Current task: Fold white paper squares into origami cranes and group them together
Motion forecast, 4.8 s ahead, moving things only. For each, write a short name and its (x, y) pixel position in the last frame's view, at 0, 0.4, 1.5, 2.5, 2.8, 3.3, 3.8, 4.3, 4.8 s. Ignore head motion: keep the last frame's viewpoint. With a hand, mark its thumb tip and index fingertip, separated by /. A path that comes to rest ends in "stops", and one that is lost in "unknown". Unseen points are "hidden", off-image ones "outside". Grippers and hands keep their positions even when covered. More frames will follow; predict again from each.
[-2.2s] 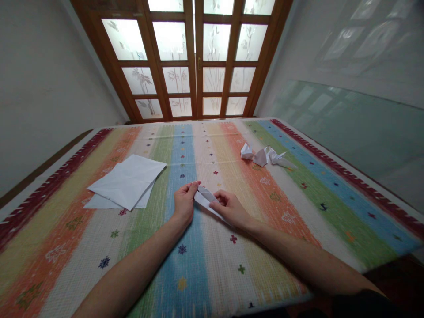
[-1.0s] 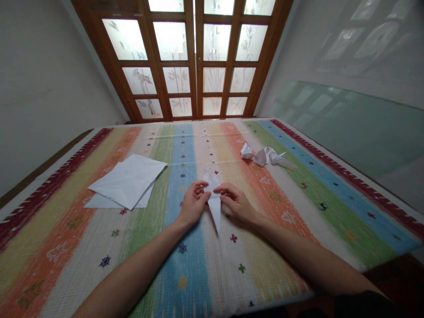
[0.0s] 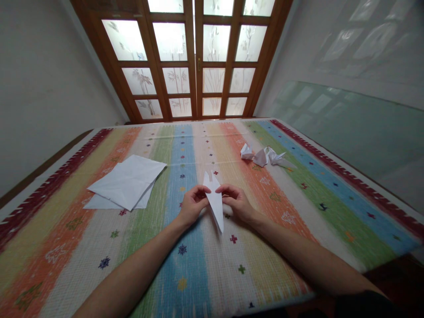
white origami crane: (214, 198) (212, 197) (214, 197) (214, 195) (209, 190) (210, 191) (211, 186) (212, 187) (209, 199)
left hand: (214, 200)/(209, 194) (216, 198)/(211, 198) (217, 196)/(207, 200) (211, 196)/(211, 194) (213, 197)/(208, 190) (208, 193)/(206, 188) (215, 197)/(210, 195) (216, 197)/(209, 202) (212, 192)/(209, 193)
right hand: (220, 201)/(218, 193) (217, 202)/(217, 195) (214, 196)/(220, 200) (215, 196)/(219, 191) (212, 207)/(209, 190) (218, 201)/(211, 198) (218, 196)/(218, 198) (216, 194)/(222, 188) (210, 203)/(215, 205)

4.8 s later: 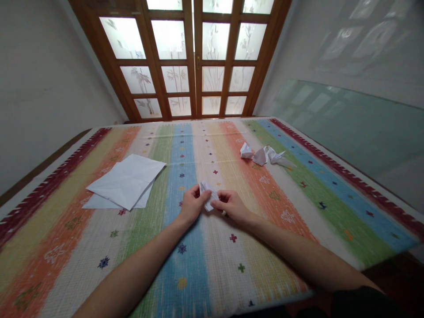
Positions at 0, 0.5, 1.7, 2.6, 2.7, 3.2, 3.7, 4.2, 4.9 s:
white origami crane: (209, 198) (210, 194) (215, 191) (214, 188) (213, 190) (213, 190) (213, 191) (212, 191) (211, 196)
left hand: (212, 191)/(209, 192) (206, 186)/(203, 188) (210, 191)/(210, 193) (213, 195)/(207, 180) (214, 195)/(212, 186) (212, 193)/(205, 183) (209, 192)/(204, 190) stops
right hand: (210, 202)/(215, 205) (211, 199)/(217, 204) (215, 203)/(223, 200) (215, 197)/(215, 191) (214, 198)/(216, 200) (215, 195)/(215, 194) (216, 195)/(218, 188) (219, 195)/(215, 194) (211, 204)/(212, 195)

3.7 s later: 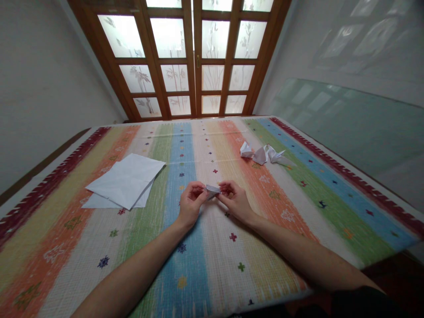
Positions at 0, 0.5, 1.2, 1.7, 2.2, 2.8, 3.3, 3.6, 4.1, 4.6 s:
left hand: (209, 192)/(204, 189) (206, 189)/(203, 190) (204, 188)/(202, 187) (213, 195)/(208, 201) (202, 188)/(201, 192) (203, 189)/(197, 187) (215, 197)/(213, 189) (208, 189)/(207, 187) (211, 190)/(211, 191) (212, 193)/(213, 198)
right hand: (216, 194)/(218, 188) (218, 195)/(214, 194) (210, 203)/(212, 195) (213, 201)/(209, 200) (219, 188)/(220, 194) (219, 188)/(220, 196) (215, 192)/(215, 198) (209, 203)/(212, 209) (217, 188)/(215, 180) (209, 187)/(204, 186)

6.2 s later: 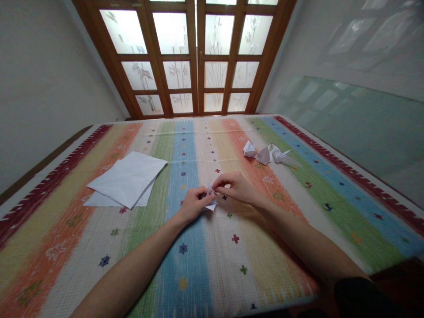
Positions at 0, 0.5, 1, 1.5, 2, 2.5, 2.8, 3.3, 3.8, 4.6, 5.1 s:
white origami crane: (211, 200) (208, 196) (208, 197) (204, 195) (206, 192) (209, 194) (201, 188) (207, 187) (211, 183) (211, 178) (213, 177)
left hand: (217, 195)/(211, 202) (211, 191)/(212, 192) (209, 190)/(212, 191) (204, 187)/(206, 190) (210, 189)/(205, 184) (205, 185)/(206, 187) (194, 181)/(192, 180) (198, 180)/(195, 181) (201, 179)/(198, 188) (195, 177)/(191, 184) (193, 175)/(191, 185)
right hand: (216, 188)/(212, 191) (214, 189)/(212, 193) (212, 192)/(212, 195) (207, 191)/(209, 188) (210, 185)/(211, 186) (210, 186)/(213, 187) (207, 181)/(215, 195) (212, 184)/(217, 191) (220, 178)/(223, 184) (227, 173)/(227, 177) (230, 170)/(231, 175)

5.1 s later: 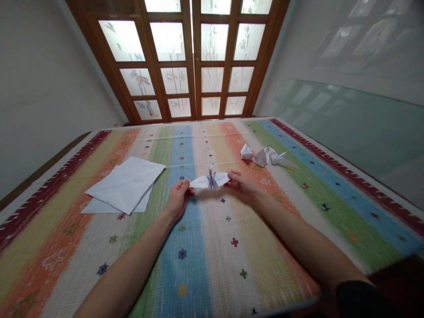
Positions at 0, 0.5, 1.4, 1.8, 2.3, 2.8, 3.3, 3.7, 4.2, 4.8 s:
white origami crane: (211, 180) (253, 160) stops
white paper square: (127, 184) (127, 184) (125, 182) (158, 163) (207, 195) (208, 191) (211, 189) (211, 188) (210, 189) (201, 191)
left hand: (191, 179)/(189, 189) (188, 178)/(189, 190) (154, 182)/(151, 185) (167, 173)/(167, 173) (227, 225)/(224, 214) (183, 209)/(192, 187) (202, 196)/(207, 182) (210, 202)/(207, 184) (199, 202)/(194, 183) (200, 204)/(201, 205)
right hand: (228, 174)/(229, 179) (266, 157)/(266, 164) (274, 164)/(280, 159) (258, 169)/(263, 161) (232, 206)/(221, 199) (236, 191)/(233, 194) (230, 190)/(222, 176) (221, 206)/(216, 185) (233, 198)/(228, 197) (221, 214)/(211, 208)

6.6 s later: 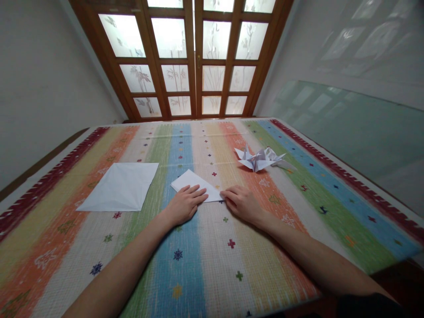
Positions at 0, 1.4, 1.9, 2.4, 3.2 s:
white paper square: (195, 187) (207, 194) (205, 193) (205, 193) (206, 189)
left hand: (198, 204)/(208, 198) (201, 194)/(197, 185) (200, 203)/(205, 192) (203, 207)/(206, 192) (198, 201)/(201, 203)
right hand: (225, 197)/(221, 198) (222, 203)/(213, 199) (220, 197)/(222, 196) (222, 192)/(226, 190) (230, 194)/(227, 181)

